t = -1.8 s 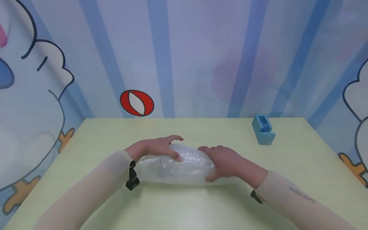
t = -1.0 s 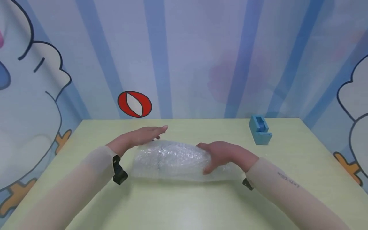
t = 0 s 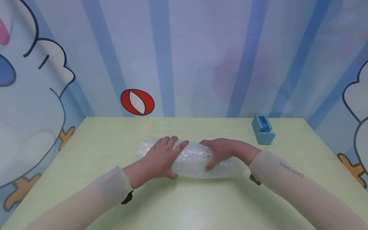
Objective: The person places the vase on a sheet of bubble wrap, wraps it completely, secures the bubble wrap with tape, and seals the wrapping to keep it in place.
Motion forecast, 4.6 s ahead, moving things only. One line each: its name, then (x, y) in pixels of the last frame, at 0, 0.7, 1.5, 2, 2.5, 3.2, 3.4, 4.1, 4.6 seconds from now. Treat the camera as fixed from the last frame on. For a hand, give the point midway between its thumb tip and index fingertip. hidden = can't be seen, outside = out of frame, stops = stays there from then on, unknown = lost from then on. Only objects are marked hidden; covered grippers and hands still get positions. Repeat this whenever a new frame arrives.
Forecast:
vase wrapped in bubble wrap: (189, 159) (193, 155) (192, 152) (192, 150) (191, 147) (192, 149) (192, 152) (193, 161) (194, 163)
left hand: (183, 156) (184, 151) (184, 146) (185, 142) (180, 142) (180, 142) (179, 144) (182, 149) (183, 152)
right hand: (200, 154) (200, 145) (206, 150) (206, 149) (205, 143) (205, 144) (205, 146) (208, 147) (201, 158)

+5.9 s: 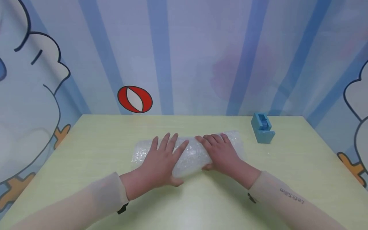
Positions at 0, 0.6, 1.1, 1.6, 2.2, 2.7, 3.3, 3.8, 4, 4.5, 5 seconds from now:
vase wrapped in bubble wrap: (189, 155) (189, 154) (189, 151) (189, 151) (189, 148) (188, 146) (189, 146) (189, 145) (189, 145) (189, 145) (192, 144)
left hand: (185, 158) (181, 155) (180, 150) (179, 148) (179, 142) (176, 139) stops
right hand: (199, 150) (198, 149) (198, 147) (198, 148) (199, 145) (196, 139) (198, 134) (198, 139) (198, 140) (195, 142) (204, 137)

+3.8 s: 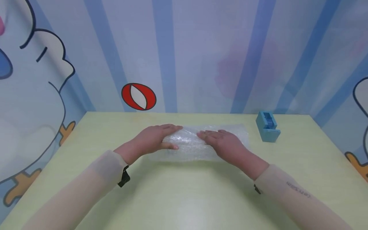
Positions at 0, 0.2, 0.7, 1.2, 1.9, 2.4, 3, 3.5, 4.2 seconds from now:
vase wrapped in bubble wrap: (193, 143) (193, 143) (193, 143) (196, 142) (198, 142) (198, 141) (198, 141) (199, 138) (199, 138)
right hand: (202, 137) (202, 138) (199, 140) (208, 136) (219, 136) (218, 136) (217, 141) (217, 134) (216, 133)

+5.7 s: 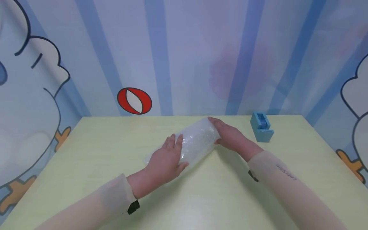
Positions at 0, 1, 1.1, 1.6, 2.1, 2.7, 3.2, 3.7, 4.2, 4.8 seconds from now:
vase wrapped in bubble wrap: (191, 144) (192, 159) (193, 161) (199, 163) (200, 164) (199, 164) (199, 164) (199, 163) (199, 163) hidden
left hand: (184, 147) (188, 153) (189, 155) (200, 159) (205, 161) (206, 164) (208, 166) stops
right hand: (210, 129) (199, 126) (199, 126) (191, 128) (195, 130) (204, 124) (202, 133) (216, 127) (240, 124) (257, 125)

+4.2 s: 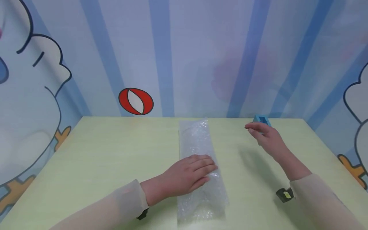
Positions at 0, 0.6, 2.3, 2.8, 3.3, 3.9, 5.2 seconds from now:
strip of clear tape: hidden hidden (270, 138) (269, 143) (269, 147) (252, 145) (214, 136)
right hand: (242, 126) (259, 128) (259, 139) unknown

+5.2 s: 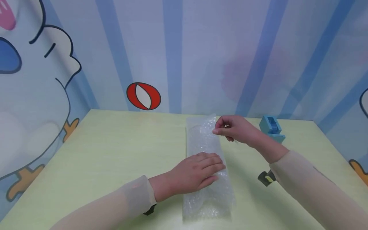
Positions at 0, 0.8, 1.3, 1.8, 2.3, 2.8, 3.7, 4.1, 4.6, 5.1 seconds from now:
strip of clear tape: (222, 135) (211, 138) (209, 139) (210, 139) (214, 141) (213, 144) (213, 144) (213, 145) hidden hidden
left hand: (217, 168) (217, 168) (217, 168) (217, 168) (217, 167) (216, 168) (216, 167) (220, 167) (217, 162) (204, 150)
right hand: (212, 132) (205, 136) (202, 139) (214, 137) (221, 143) (216, 148) (214, 149) (215, 150) stops

